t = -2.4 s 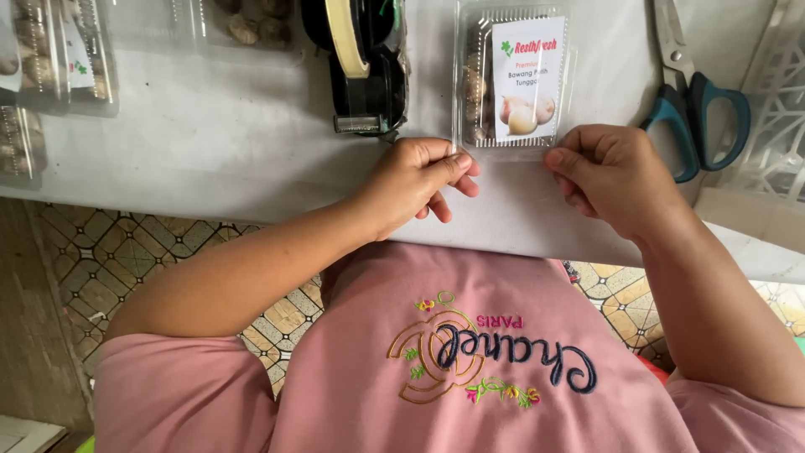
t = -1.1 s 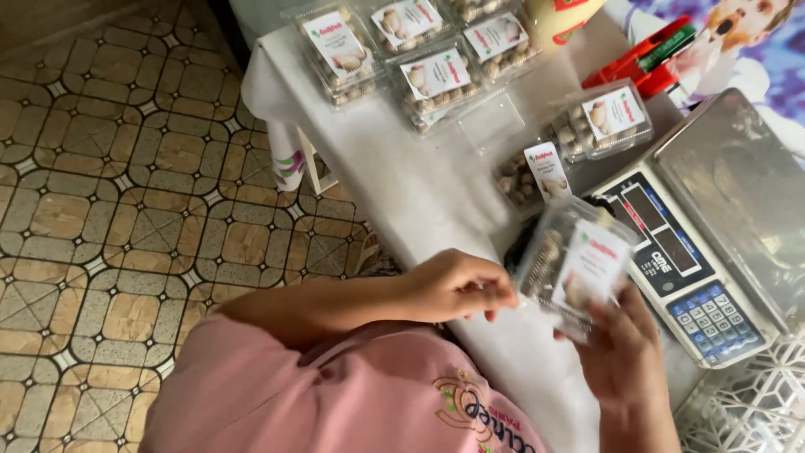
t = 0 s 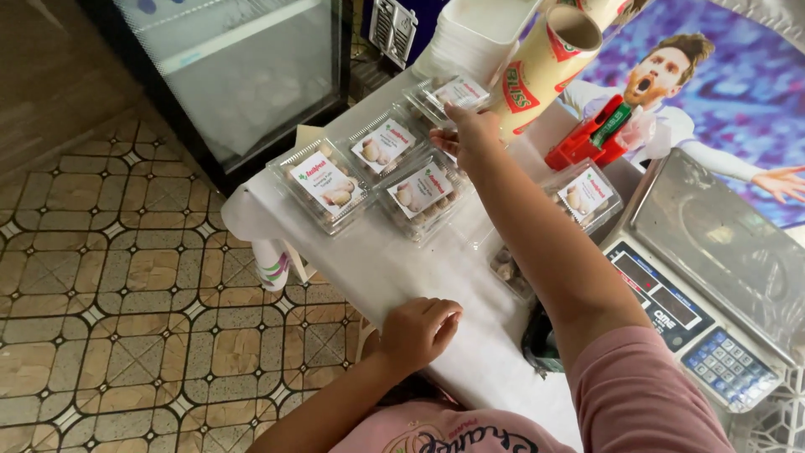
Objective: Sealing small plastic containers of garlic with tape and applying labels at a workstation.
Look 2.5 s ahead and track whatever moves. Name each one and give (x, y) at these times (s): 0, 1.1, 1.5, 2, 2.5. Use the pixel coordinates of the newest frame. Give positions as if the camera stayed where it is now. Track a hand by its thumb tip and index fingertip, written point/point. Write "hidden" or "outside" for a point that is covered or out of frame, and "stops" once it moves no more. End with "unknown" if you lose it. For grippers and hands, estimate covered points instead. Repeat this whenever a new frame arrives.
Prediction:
left hand: (451, 313)/(457, 316) (451, 324)/(441, 323) (447, 270)/(445, 290) unknown
right hand: (446, 102)/(462, 114) (763, 434)/(800, 388) outside outside outside

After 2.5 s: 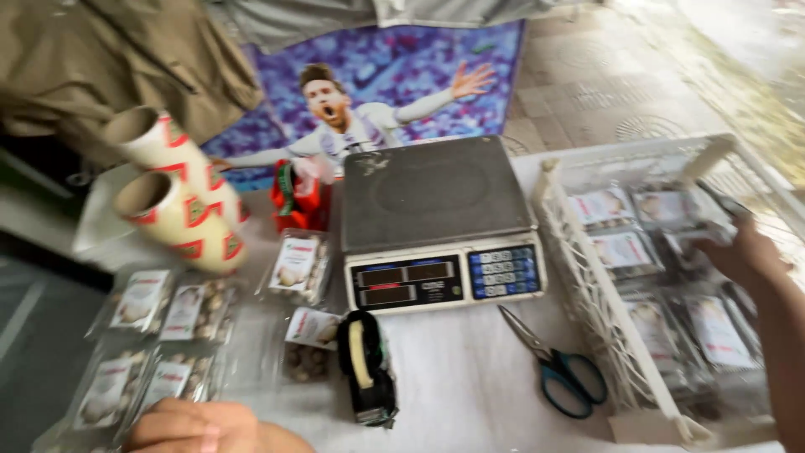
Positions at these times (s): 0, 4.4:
left hand: (174, 440)/(216, 445) outside
right hand: (688, 241)/(735, 221) (509, 365)/(513, 355)

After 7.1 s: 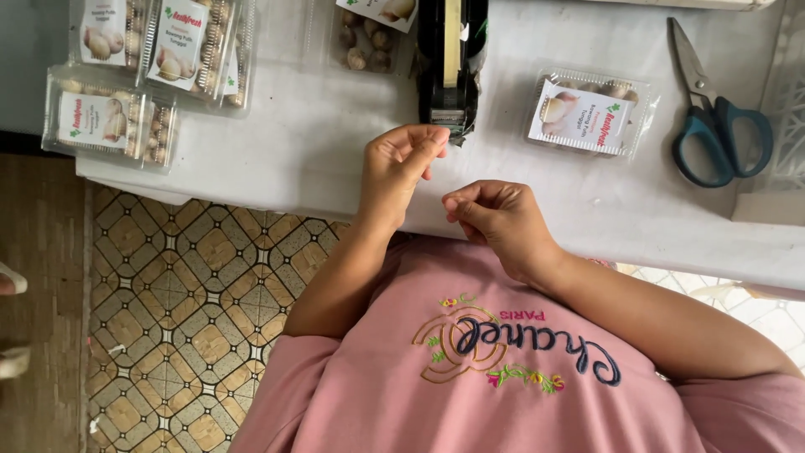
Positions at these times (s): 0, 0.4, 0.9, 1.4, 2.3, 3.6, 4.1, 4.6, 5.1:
strip of clear tape: (448, 167) (448, 170) (448, 169) (453, 176) (597, 157) (582, 163) (572, 149) (606, 96) (589, 110)
left hand: (445, 133)/(446, 135) (453, 135)/(453, 127) (444, 132)/(450, 127) (449, 146)/(452, 145) (591, 144)/(587, 141) (563, 144)/(556, 141) (531, 141)/(526, 141) (566, 91)/(560, 91) (549, 112)/(540, 115)
right hand: (446, 205)/(446, 207) (446, 209)/(443, 207) (445, 209)/(443, 207) (459, 215)/(451, 215) (605, 178)/(600, 173) (603, 195)/(597, 187) (607, 167)/(601, 158) (654, 109)/(650, 99) (633, 103)/(636, 112)

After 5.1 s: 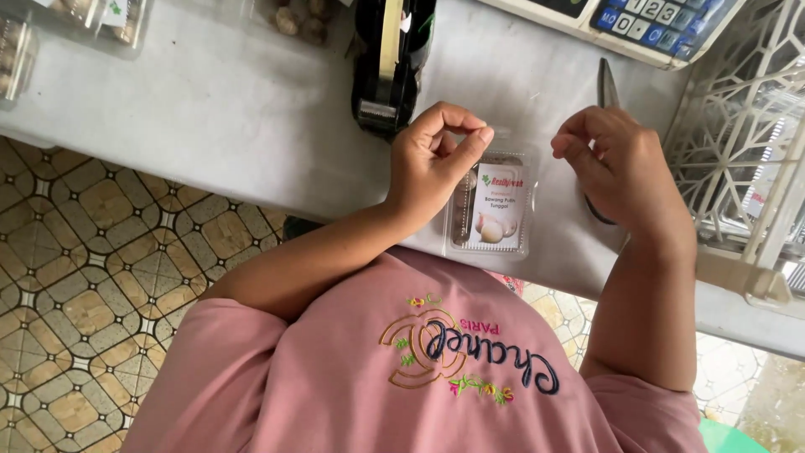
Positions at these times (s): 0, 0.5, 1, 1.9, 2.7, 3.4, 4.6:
strip of clear tape: (523, 138) (499, 132) (500, 136) (493, 138) (491, 144) (496, 143) (506, 153)
left hand: (486, 134)/(478, 135) (464, 131)/(455, 142) (464, 133)/(456, 138) (463, 132)/(453, 139) (459, 133)/(451, 117) (463, 128)/(462, 105) (487, 143)/(495, 112)
right hand: (563, 139)/(564, 148) (532, 128)/(545, 144) (532, 139)/(549, 159) (522, 141)/(548, 156) (521, 149)/(529, 162) (527, 150)/(531, 155) (535, 153)/(546, 175)

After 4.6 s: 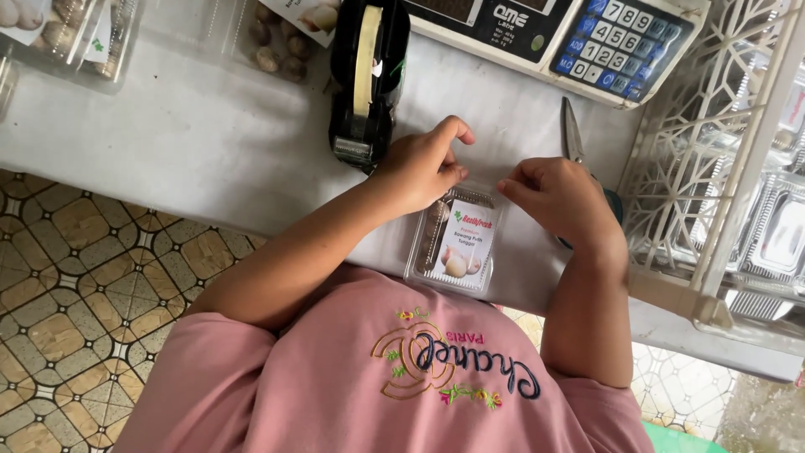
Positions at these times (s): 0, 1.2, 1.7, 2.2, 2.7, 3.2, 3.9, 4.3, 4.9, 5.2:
labeled clear garlic container: (458, 239) (458, 239) (457, 241) (458, 242) (457, 240) (457, 246) (456, 249) (479, 183) (475, 153) (475, 153)
strip of clear tape: (478, 184) (469, 185) (473, 186) (472, 190) (462, 185) (468, 191) (467, 195) (486, 129) hidden hidden
left hand: (460, 174)/(467, 146) (457, 176)/(461, 135) (462, 176)/(456, 175) (454, 175)/(439, 185) (438, 174)/(428, 184) (453, 176)/(445, 175) (456, 184)/(439, 184) (405, 232)/(403, 226) (354, 157)/(342, 131) (356, 157)/(344, 132)
right hand: (505, 185)/(516, 205) (488, 179)/(486, 178) (485, 182)/(490, 181) (493, 189)/(496, 193) (481, 184)/(483, 188) (483, 186)/(491, 199) (484, 195)/(485, 199) (509, 132)/(514, 140) (366, 131)/(363, 135) (360, 126)/(362, 134)

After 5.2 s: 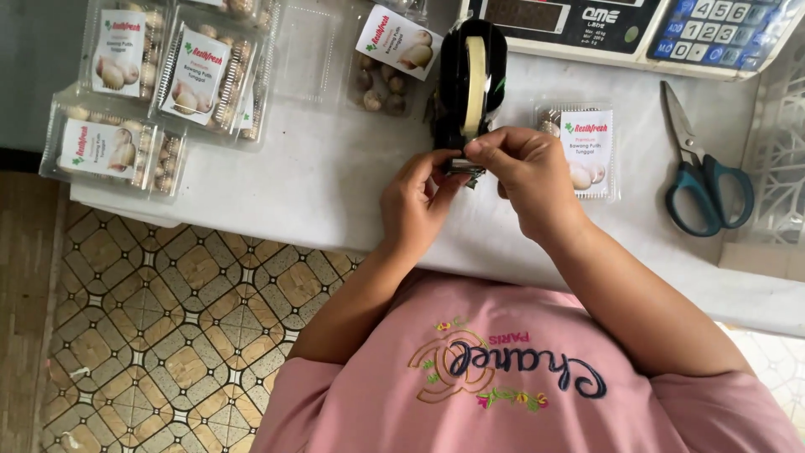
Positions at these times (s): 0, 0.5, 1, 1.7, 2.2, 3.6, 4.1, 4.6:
strip of clear tape: hidden (470, 202) (455, 214) (466, 213) (478, 222) (494, 232) (574, 241) (586, 213)
left hand: (467, 174)/(456, 152) (464, 173)/(454, 154) (443, 174)/(436, 167) (468, 184)/(466, 177) (462, 202)/(454, 198) (452, 224)/(444, 220) (526, 237)/(522, 237) (547, 219)/(542, 198)
right hand: (471, 145)/(472, 152) (474, 233)/(476, 240) (460, 250)/(460, 252) (465, 242)/(462, 242) (496, 244)/(491, 236) (536, 235)/(554, 213) (624, 247)/(661, 235) (624, 216)/(638, 207)

